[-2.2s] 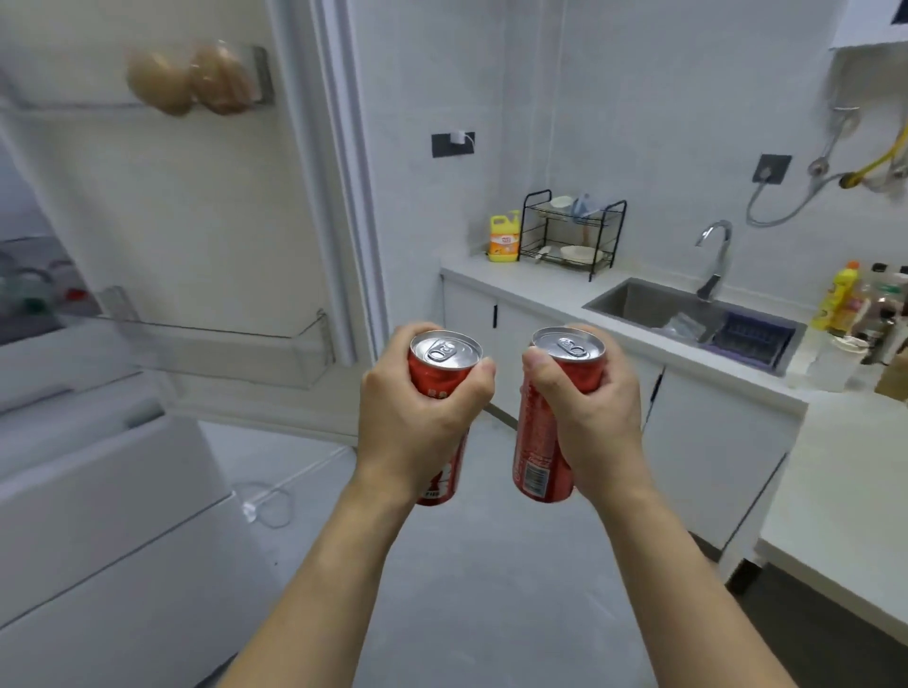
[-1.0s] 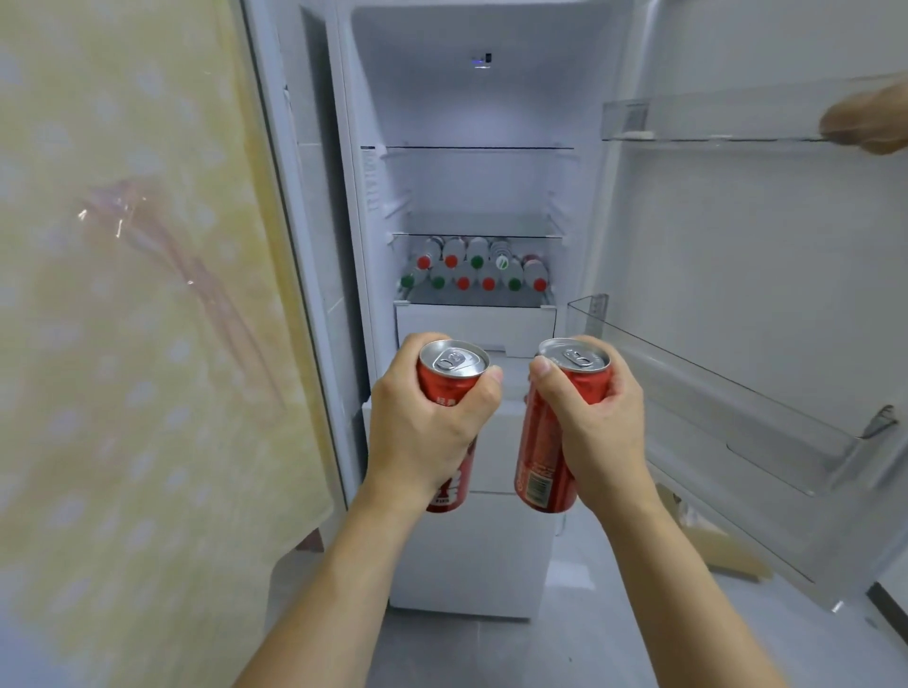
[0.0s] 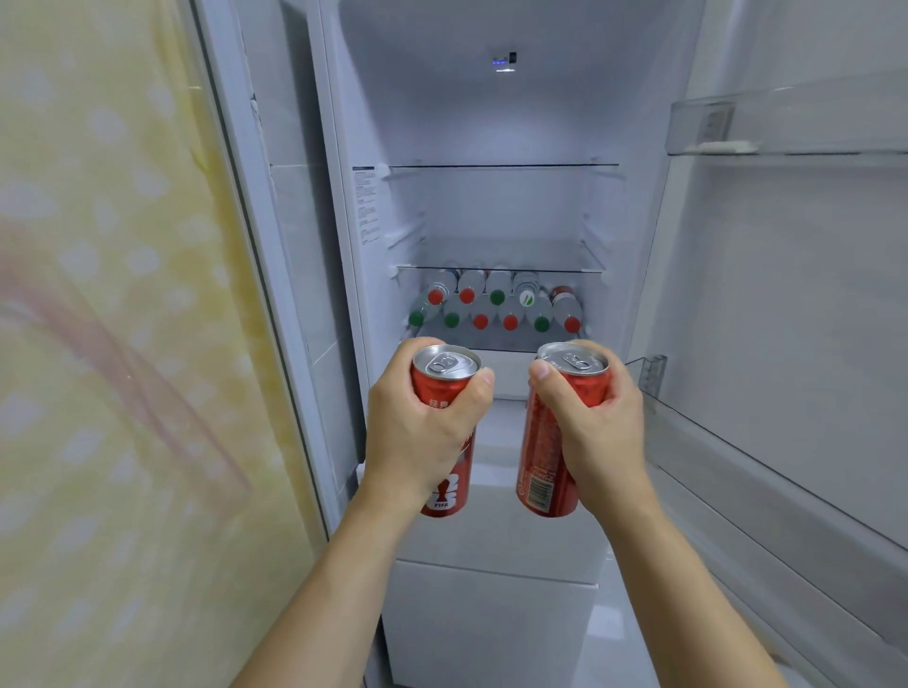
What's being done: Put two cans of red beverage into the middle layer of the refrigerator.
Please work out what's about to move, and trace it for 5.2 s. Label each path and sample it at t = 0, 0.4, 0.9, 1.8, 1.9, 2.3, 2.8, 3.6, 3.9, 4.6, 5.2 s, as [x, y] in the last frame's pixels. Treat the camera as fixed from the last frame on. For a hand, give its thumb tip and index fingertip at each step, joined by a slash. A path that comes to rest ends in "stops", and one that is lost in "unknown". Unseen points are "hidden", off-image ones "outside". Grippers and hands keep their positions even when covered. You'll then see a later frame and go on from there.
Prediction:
red soda can: [444, 430] [412, 341] [434, 281] [442, 227] [442, 225] [442, 222] [441, 216] stops
red soda can: [558, 430] [488, 327] [499, 266] [486, 215] [484, 214] [479, 211] [468, 208] [466, 210] stops
left hand: [489, 372]/[459, 356] [447, 297]/[429, 287] [460, 239]/[445, 237] [456, 188]/[443, 192] [459, 188]/[445, 191] [459, 186]/[441, 190] [455, 183]/[436, 181] [452, 207]/[437, 191] [451, 209]/[432, 191] [446, 210]/[427, 191] [448, 211]/[429, 198]
right hand: [530, 369]/[550, 352] [485, 290]/[503, 285] [487, 237]/[502, 236] [484, 186]/[495, 187] [482, 186]/[495, 186] [474, 187]/[487, 187] [464, 189]/[475, 191] [466, 208]/[481, 191] [469, 210]/[480, 195] [465, 211]/[462, 209] [470, 209]/[483, 203]

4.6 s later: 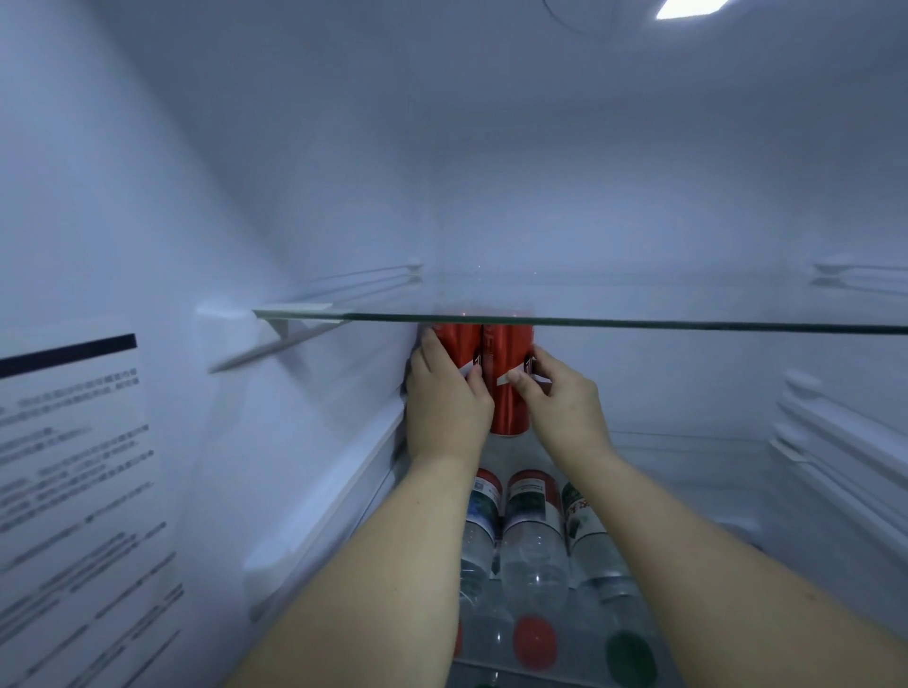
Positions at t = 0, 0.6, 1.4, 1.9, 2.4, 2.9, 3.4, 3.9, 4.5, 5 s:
red soda can: [458, 369] [461, 371] [457, 403] [457, 403] [457, 403] [457, 403] [457, 403] hidden hidden hidden
left hand: [471, 364]/[429, 323] [477, 372]/[433, 339] [529, 572]/[467, 447] [549, 685]/[484, 514] outside/[317, 677] unknown
right hand: [515, 369]/[507, 365] [532, 373]/[555, 352] [733, 603]/[732, 486] outside/[803, 586] outside unknown

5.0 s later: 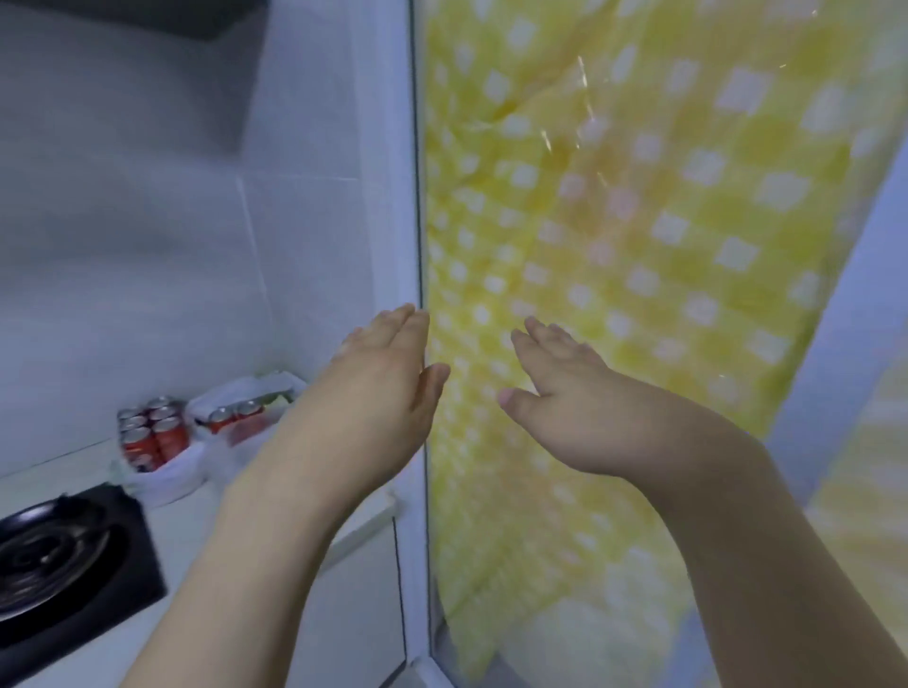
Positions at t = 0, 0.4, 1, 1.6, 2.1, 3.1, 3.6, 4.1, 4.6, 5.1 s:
red soda can: [142, 451] [142, 451] [142, 451] [142, 451] [142, 451] [142, 434] [142, 438] [98, 352] [50, 314] [38, 324]
red soda can: [172, 438] [172, 438] [172, 438] [172, 438] [172, 438] [172, 426] [175, 423] [153, 344] [128, 298] [107, 300]
left hand: [439, 353]/[421, 292] [267, 349]/[250, 304] [208, 331]/[180, 302] [114, 336]/[85, 314] [122, 375]/[108, 376] [146, 426]/[132, 438] [155, 432]/[136, 435] [109, 351]/[90, 343] [53, 293]/[25, 291] [55, 300]/[32, 301]
right hand: [498, 376]/[509, 317] [333, 359]/[344, 315] [271, 345]/[268, 317] [185, 343]/[183, 323] [177, 369]/[178, 357] [166, 436]/[181, 427] [167, 438]/[183, 426] [151, 346]/[164, 337] [106, 280]/[119, 279] [85, 284]/[91, 283]

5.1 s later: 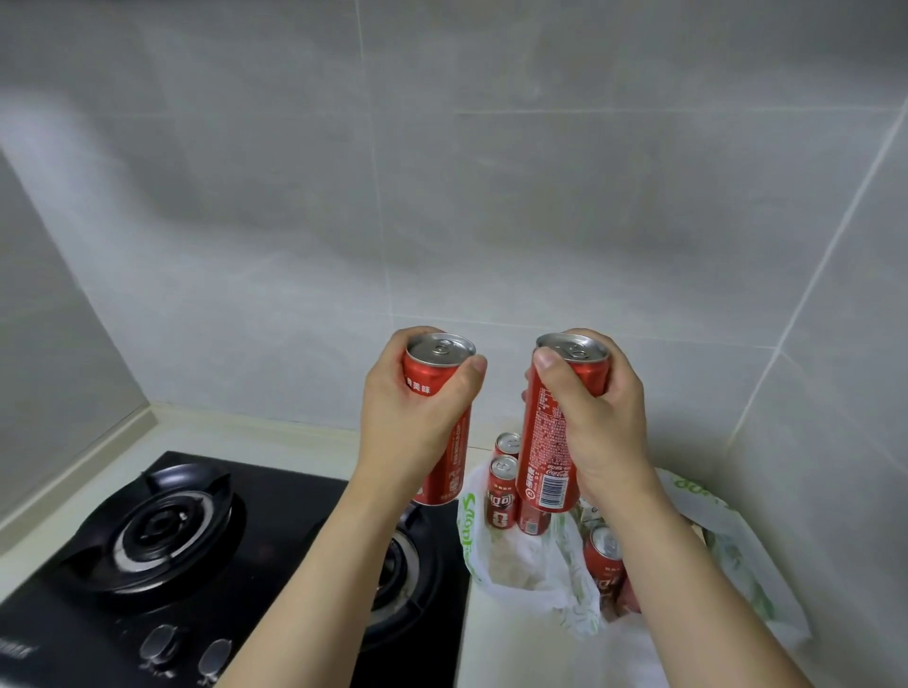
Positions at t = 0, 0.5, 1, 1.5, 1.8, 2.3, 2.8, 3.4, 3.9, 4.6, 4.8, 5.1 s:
red soda can: [438, 420] [298, 487] outside hidden hidden hidden hidden hidden hidden hidden hidden hidden
red soda can: [560, 423] [441, 442] [119, 599] hidden hidden hidden hidden hidden hidden hidden hidden hidden
left hand: [481, 362]/[455, 343] [342, 398]/[301, 381] outside unknown
right hand: [536, 352]/[545, 342] [398, 370]/[408, 360] [8, 509]/[67, 483] unknown

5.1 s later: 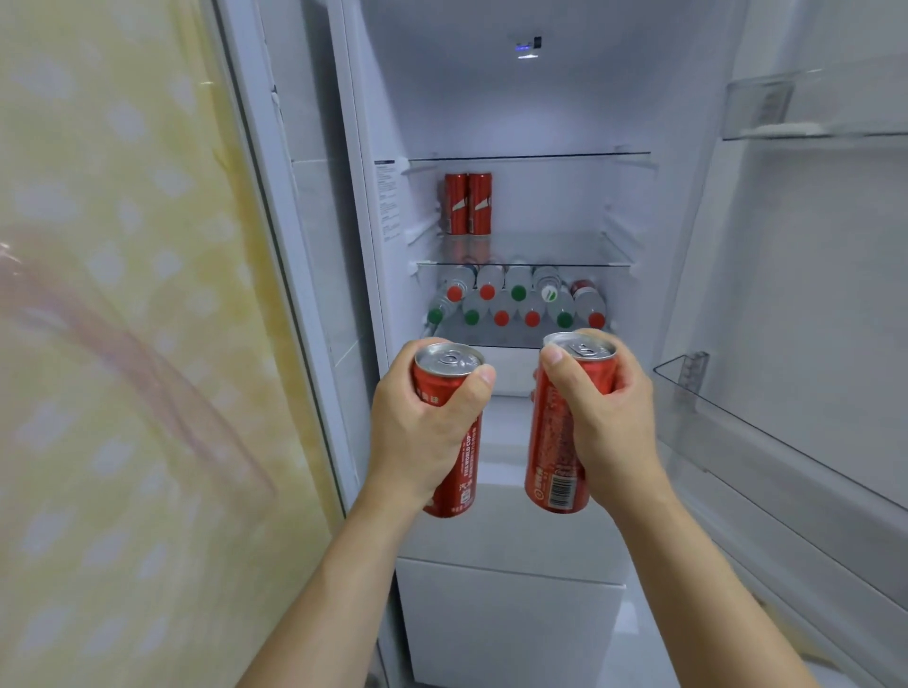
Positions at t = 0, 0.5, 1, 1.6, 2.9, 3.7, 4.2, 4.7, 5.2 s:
red soda can: [448, 430] [481, 351] [499, 300] [487, 229] [495, 213] [499, 207] stops
red soda can: [567, 423] [570, 345] [568, 296] [535, 228] [530, 211] stops
left hand: [488, 368]/[466, 356] [510, 303]/[492, 300] [526, 257]/[507, 256] [507, 187]/[496, 188] [511, 174]/[496, 178] [508, 182]/[492, 178] [511, 200]/[486, 178] [502, 220]/[498, 201] [502, 221]/[499, 206]
right hand: [545, 351]/[553, 343] [553, 290]/[558, 288] [556, 248]/[559, 250] [529, 184]/[539, 188] [523, 174]/[533, 183] [528, 180]/[541, 180] [530, 192]/[542, 187] stops

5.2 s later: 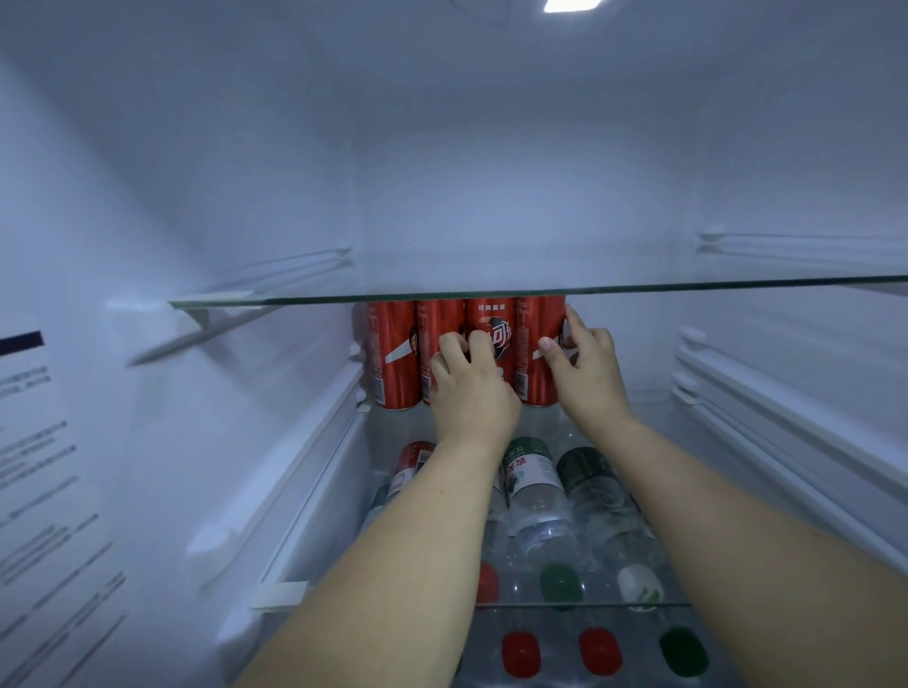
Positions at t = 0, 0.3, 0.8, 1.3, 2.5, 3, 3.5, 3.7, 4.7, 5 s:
left hand: [491, 378]/[482, 347] [498, 383]/[482, 347] [505, 420]/[477, 384] [480, 569]/[419, 470] unknown
right hand: [545, 333]/[560, 298] [545, 341]/[550, 324] [584, 419]/[596, 375] [584, 596]/[602, 493] outside unknown

